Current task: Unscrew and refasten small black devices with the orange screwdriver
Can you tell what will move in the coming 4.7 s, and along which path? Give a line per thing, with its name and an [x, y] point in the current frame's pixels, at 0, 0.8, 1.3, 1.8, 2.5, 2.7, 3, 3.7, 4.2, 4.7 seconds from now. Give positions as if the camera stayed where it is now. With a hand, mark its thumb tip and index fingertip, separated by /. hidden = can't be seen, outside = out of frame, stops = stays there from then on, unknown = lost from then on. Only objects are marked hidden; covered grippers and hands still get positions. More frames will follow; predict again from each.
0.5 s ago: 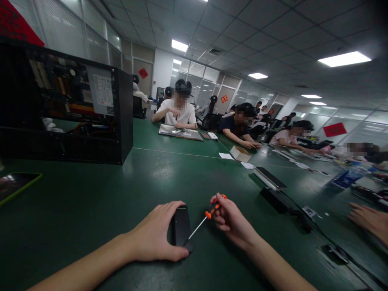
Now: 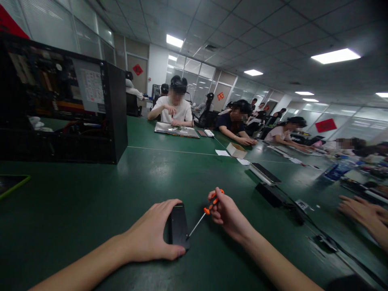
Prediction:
orange and black screwdriver: [209, 209] [217, 206] [206, 201] [209, 209] [212, 212] [212, 211] [209, 211] [208, 212] [208, 213] [206, 211]
left hand: [179, 253]/[182, 203] [188, 251]/[182, 206] [188, 251]/[185, 207] [188, 250]/[185, 207] [190, 251]/[185, 208] [189, 252]/[185, 207] [189, 250]/[186, 207] [186, 251]/[186, 208] stops
right hand: [216, 187]/[209, 198] [216, 190]/[217, 197] [203, 207]/[205, 202] [208, 215]/[207, 208] [208, 217]/[211, 212] [209, 214]/[211, 209] [204, 214]/[208, 208] [208, 214]/[210, 210] [212, 211]/[205, 211] [203, 210]/[192, 203]

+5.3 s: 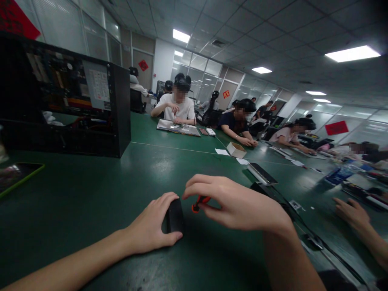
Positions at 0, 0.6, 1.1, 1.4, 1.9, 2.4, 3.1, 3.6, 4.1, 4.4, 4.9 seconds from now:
orange and black screwdriver: [197, 205] [195, 203] [197, 203] [197, 200] [195, 203] [194, 204] [191, 198] [185, 195] stops
right hand: [204, 206]/[182, 203] [195, 209]/[185, 206] [195, 201]/[186, 199] [192, 205]/[185, 200] [194, 203]/[182, 203] [193, 199]/[180, 197] [193, 199]/[185, 197] [188, 194]/[181, 193] [188, 193]/[180, 193] [183, 194]/[178, 194] [188, 192]/[176, 191]

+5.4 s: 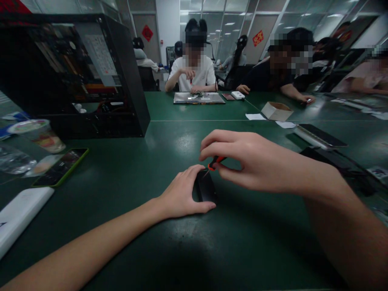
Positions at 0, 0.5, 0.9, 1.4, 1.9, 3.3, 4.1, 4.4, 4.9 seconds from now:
orange and black screwdriver: [213, 165] [218, 161] [212, 167] [210, 168] hidden [222, 178] [225, 168] [222, 164] [228, 163]
small black device with green circuit board: [205, 188] [205, 188] [205, 190] [205, 190] [203, 194] [186, 177] stops
flat black device cover: [207, 187] [207, 187] [207, 188] [207, 189] [204, 192] [187, 176] stops
left hand: [214, 207]/[208, 168] [213, 207]/[208, 168] [212, 208]/[209, 168] [213, 208]/[210, 166] [211, 209]/[210, 172] [200, 190]/[193, 171] [198, 182]/[196, 169] stops
right hand: [215, 165]/[203, 166] [213, 164]/[204, 165] [217, 168]/[203, 172] [216, 168]/[203, 173] [217, 177]/[199, 180] [227, 178]/[231, 186] [229, 169]/[230, 176] [228, 167]/[227, 173] [230, 167]/[230, 172]

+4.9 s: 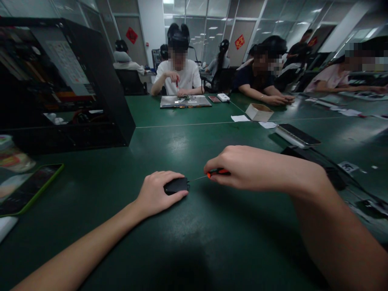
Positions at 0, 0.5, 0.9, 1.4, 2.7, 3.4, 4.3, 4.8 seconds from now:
orange and black screwdriver: [212, 173] [210, 175] [211, 174] [211, 167] [206, 179] [206, 171] [199, 173] [195, 170]
right hand: [213, 178]/[214, 182] [212, 179]/[215, 184] [211, 178]/[213, 183] [208, 175]/[206, 176] [202, 183]/[203, 181] [201, 181]/[213, 179] [190, 183]/[204, 181] [195, 176]/[196, 176]

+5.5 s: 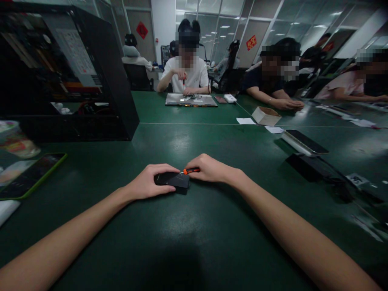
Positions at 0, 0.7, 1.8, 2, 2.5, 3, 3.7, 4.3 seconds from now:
orange and black screwdriver: [187, 171] [185, 169] [195, 167] [191, 169] [182, 178] [182, 178] [182, 178] [177, 187]
small black device with green circuit board: [173, 184] [173, 181] [170, 181] [170, 181] [160, 187] [267, 194] [349, 208] [353, 232]
flat black device cover: [174, 179] [173, 177] [162, 163] [165, 167] [164, 168] [163, 168] [189, 193] [188, 198]
left hand: [176, 190]/[180, 173] [176, 185]/[177, 172] [163, 158]/[163, 165] [165, 163]/[165, 163] [160, 163]/[163, 160] [163, 163]/[161, 168] [188, 187]/[186, 190] [191, 209]/[188, 198]
right hand: [188, 176]/[185, 176] [187, 175]/[185, 176] [195, 171]/[196, 166] [193, 171]/[192, 168] [160, 206]/[159, 178] [268, 204]/[267, 184] [327, 201]/[327, 188] [195, 203]/[185, 191]

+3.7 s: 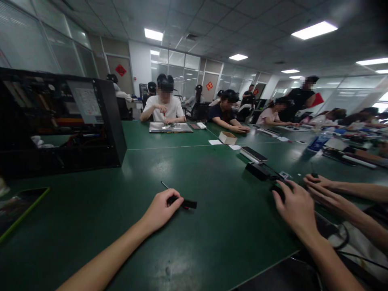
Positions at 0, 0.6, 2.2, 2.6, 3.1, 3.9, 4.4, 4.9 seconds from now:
small black device with green circuit board: [281, 192] [259, 187] stops
flat black device cover: [184, 204] [185, 206] [274, 191] [274, 194] [276, 194] [294, 192] [282, 185] [280, 190]
left hand: [183, 198]/[181, 203] [188, 215]/[184, 207] [191, 222]/[188, 222] stops
right hand: [272, 192]/[271, 183] [191, 207]/[181, 202] [279, 197]/[275, 186] [276, 196]/[276, 191] [276, 202]/[281, 201] [294, 189]/[292, 184] [282, 188]/[282, 184] [276, 186]/[277, 182]

